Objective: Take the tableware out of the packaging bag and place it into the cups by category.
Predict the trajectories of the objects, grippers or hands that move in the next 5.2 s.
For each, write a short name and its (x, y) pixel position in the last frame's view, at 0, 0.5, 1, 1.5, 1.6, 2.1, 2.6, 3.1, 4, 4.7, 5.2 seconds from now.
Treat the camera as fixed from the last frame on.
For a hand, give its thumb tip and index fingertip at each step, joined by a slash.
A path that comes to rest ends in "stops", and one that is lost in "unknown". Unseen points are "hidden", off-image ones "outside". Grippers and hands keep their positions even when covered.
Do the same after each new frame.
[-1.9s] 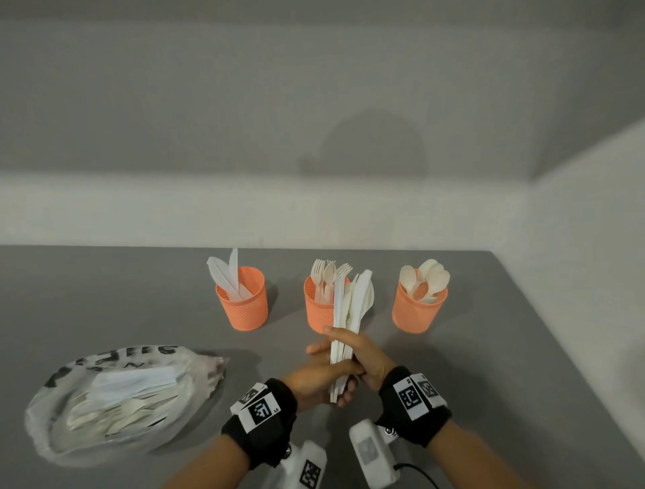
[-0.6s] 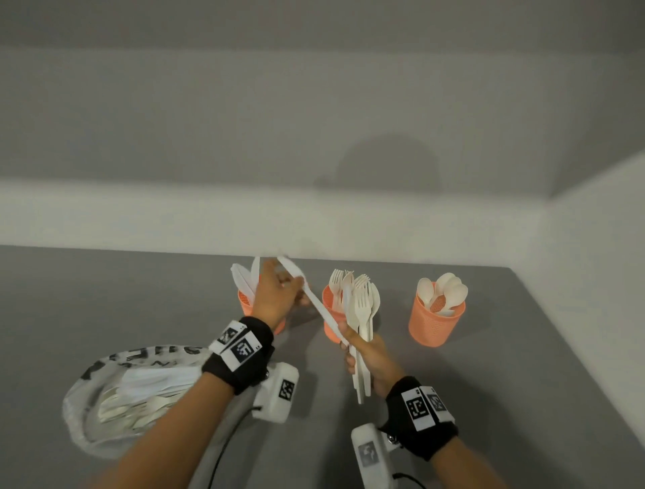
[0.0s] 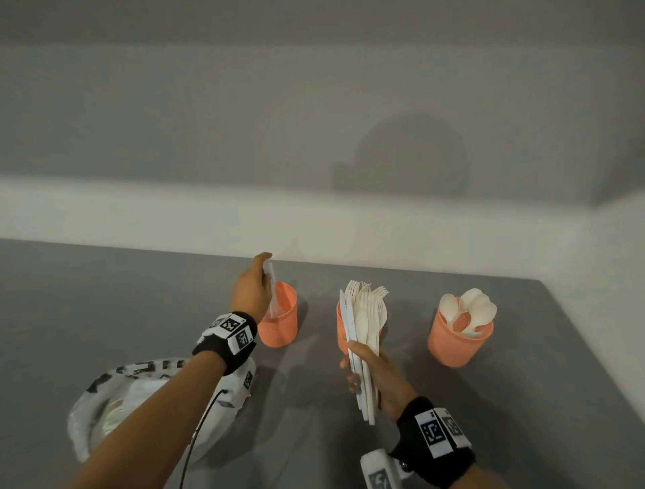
bunch of white plastic cutlery: (363, 348) (363, 356) (367, 364) (374, 359) (377, 357) (374, 352) (376, 350) (371, 369) (395, 370) (411, 368) (400, 381)
few white plastic knives: hidden hidden hidden (320, 314) (290, 267) (276, 283) hidden hidden hidden hidden hidden
white plastic fork: hidden hidden hidden hidden hidden hidden hidden hidden (370, 324) (355, 304) hidden
white plastic fork: hidden hidden hidden hidden hidden hidden hidden hidden hidden (423, 360) (406, 357)
left hand: (266, 275)/(268, 253) (354, 311)/(346, 325) (356, 325)/(353, 322) (303, 272)/(301, 275) (276, 237)/(275, 237) (273, 282)/(269, 254) (354, 311)/(344, 306) (388, 339)/(388, 353) (355, 287)/(351, 288) (354, 288)/(356, 281) (400, 326)/(402, 323)
right hand: (347, 342)/(342, 339) (342, 349)/(335, 345) (350, 356)/(341, 355) (349, 350)/(344, 358) (354, 347)/(356, 359) (354, 341)/(355, 349) (353, 343)/(355, 351) (349, 370)/(346, 380) (382, 350)/(374, 365) (407, 348)/(385, 355) (395, 346)/(368, 365)

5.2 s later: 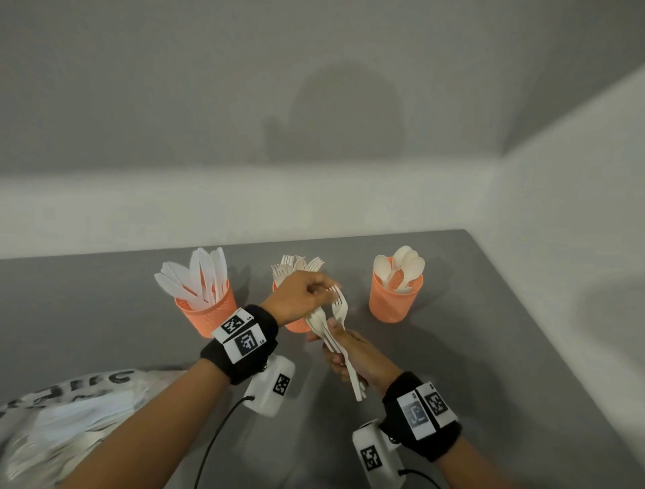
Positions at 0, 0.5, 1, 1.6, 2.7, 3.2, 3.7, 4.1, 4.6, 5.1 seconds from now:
bunch of white plastic cutlery: (338, 347) (349, 332) (352, 326) (342, 340) (394, 258) (406, 257) (394, 271) hidden hidden hidden
white plastic fork: (343, 323) (276, 231) (292, 279) hidden hidden hidden hidden hidden hidden hidden
printed plastic packaging bag: (76, 429) (76, 429) (76, 429) (76, 429) (76, 429) (76, 429) (76, 429) (76, 429) (73, 447) (62, 453)
left hand: (334, 294)/(337, 290) (252, 199)/(254, 195) (291, 278)/(290, 269) (324, 305)/(321, 293) (286, 304)/(291, 297) (86, 405)/(94, 379) (97, 411)/(97, 394) (67, 409)/(76, 396) (16, 466)/(37, 427) outside/(32, 420)
right hand: (329, 314)/(305, 338) (340, 316)/(332, 326) (346, 313)/(339, 320) (335, 322)/(320, 335) (397, 247)/(386, 230) (410, 248)/(402, 235) (403, 262)/(390, 252) (350, 245)/(353, 227) (74, 436)/(68, 423) (125, 445)/(97, 408)

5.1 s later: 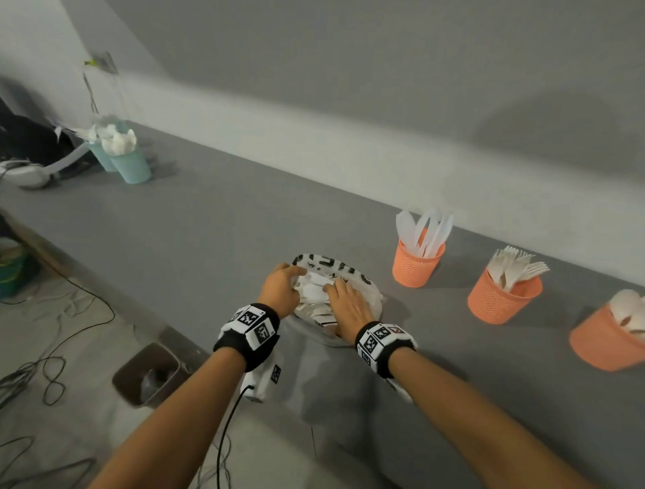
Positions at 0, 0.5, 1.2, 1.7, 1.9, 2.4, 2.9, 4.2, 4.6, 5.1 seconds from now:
bunch of white plastic cutlery: (315, 289) (331, 290) (386, 256) (468, 268) (490, 273) (472, 287) (497, 293) (518, 287) (518, 278) (491, 282)
white plastic knife: hidden hidden hidden hidden hidden hidden hidden (449, 200) (414, 231) hidden
printed plastic packaging bag: (331, 300) (340, 296) (350, 296) stops
left hand: (288, 289)/(304, 273) (300, 280)/(318, 267) (319, 237)/(329, 238) (420, 277)/(453, 297) (447, 273)/(484, 307) (493, 280)/(485, 284) (490, 254)/(481, 260) (442, 181)/(440, 177) (423, 236)/(416, 241) (492, 252)/(490, 274)
right hand: (334, 322)/(327, 288) (336, 312)/(341, 295) (367, 261)/(369, 264) (443, 252)/(449, 256) (452, 267)/(460, 270) (442, 297)/(444, 290) (470, 284)/(462, 277) (491, 282)/(484, 278) (491, 285)/(476, 259) (463, 290)/(453, 284)

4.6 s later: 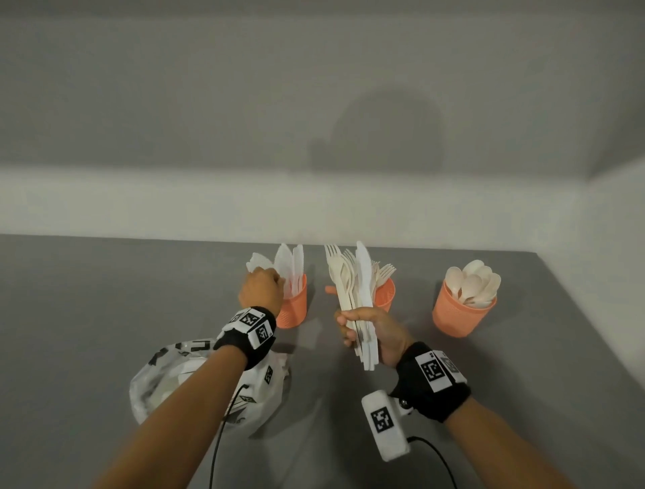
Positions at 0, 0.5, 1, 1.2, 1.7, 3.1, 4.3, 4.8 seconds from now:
bunch of white plastic cutlery: (356, 305) (332, 320) (331, 293) (327, 299) (349, 312) (353, 319) (365, 304) (367, 302)
few white plastic knives: hidden hidden hidden hidden hidden (298, 308) (244, 208) (285, 260)
left hand: (280, 275)/(276, 281) (331, 282)/(342, 300) (353, 292)/(354, 294) (352, 289)/(355, 296) (348, 283)/(338, 289) (313, 291)/(309, 296) (260, 185)/(261, 210) (295, 244)/(289, 238)
right hand: (342, 314)/(324, 290) (315, 333)/(306, 329) (330, 308)/(325, 301) (324, 326)/(328, 298) (323, 312)/(327, 303) (342, 300)/(337, 309) (342, 296)/(356, 314) (349, 292)/(358, 307)

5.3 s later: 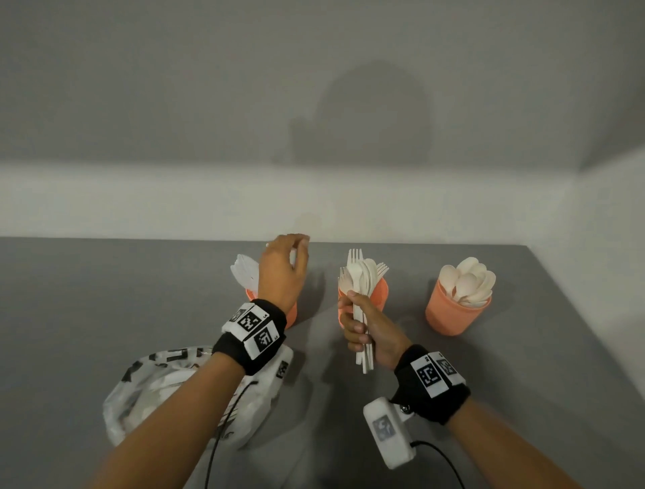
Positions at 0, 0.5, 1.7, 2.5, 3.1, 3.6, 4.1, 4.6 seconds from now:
bunch of white plastic cutlery: (361, 309) (363, 320) (368, 327) (374, 298) (385, 297) (461, 293) (498, 269) (471, 283)
bunch of white plastic forks: hidden (338, 296) (335, 315) (348, 308) (360, 311) (363, 294) (371, 259) (364, 281)
left hand: (301, 242)/(306, 243) (331, 277)/(328, 279) (340, 293)/(356, 298) (378, 291)/(378, 299) (380, 290)/(386, 291) (366, 269)/(372, 277) (383, 235)/(385, 259) (387, 271)/(388, 253)
right hand: (347, 291)/(340, 308) (344, 299)/(336, 313) (351, 303)/(338, 330) (364, 299)/(370, 295) (380, 302)/(381, 307) (454, 295)/(446, 300) (483, 275)/(480, 270) (472, 277)/(461, 264)

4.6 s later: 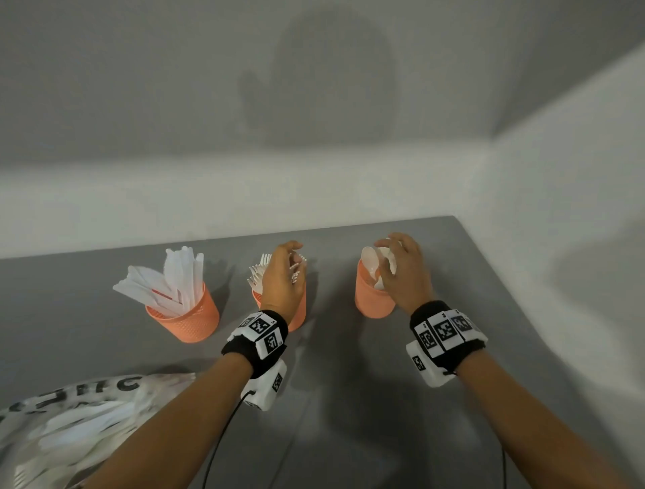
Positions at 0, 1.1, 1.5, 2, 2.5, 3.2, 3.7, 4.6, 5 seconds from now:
bunch of white plastic cutlery: hidden hidden hidden (60, 437) (75, 440) (86, 420) (111, 360) (267, 358) (266, 319)
printed plastic packaging bag: (81, 429) (81, 429) (94, 431) (79, 435) (82, 442) (97, 438) outside stops
left hand: (301, 263)/(300, 244) (130, 311)/(117, 286) (18, 453)/(39, 428) outside/(32, 426) outside/(34, 430) (9, 455)/(48, 415) (20, 370)/(38, 357) (296, 329)/(301, 331) (291, 289)/(280, 289)
right hand: (387, 259)/(377, 246) (185, 331)/(174, 328) (114, 458)/(105, 412) (120, 451)/(104, 409) (119, 450)/(110, 418) (95, 439)/(97, 395) (97, 334)/(108, 351) (258, 343)/(265, 367) (266, 352)/(262, 337)

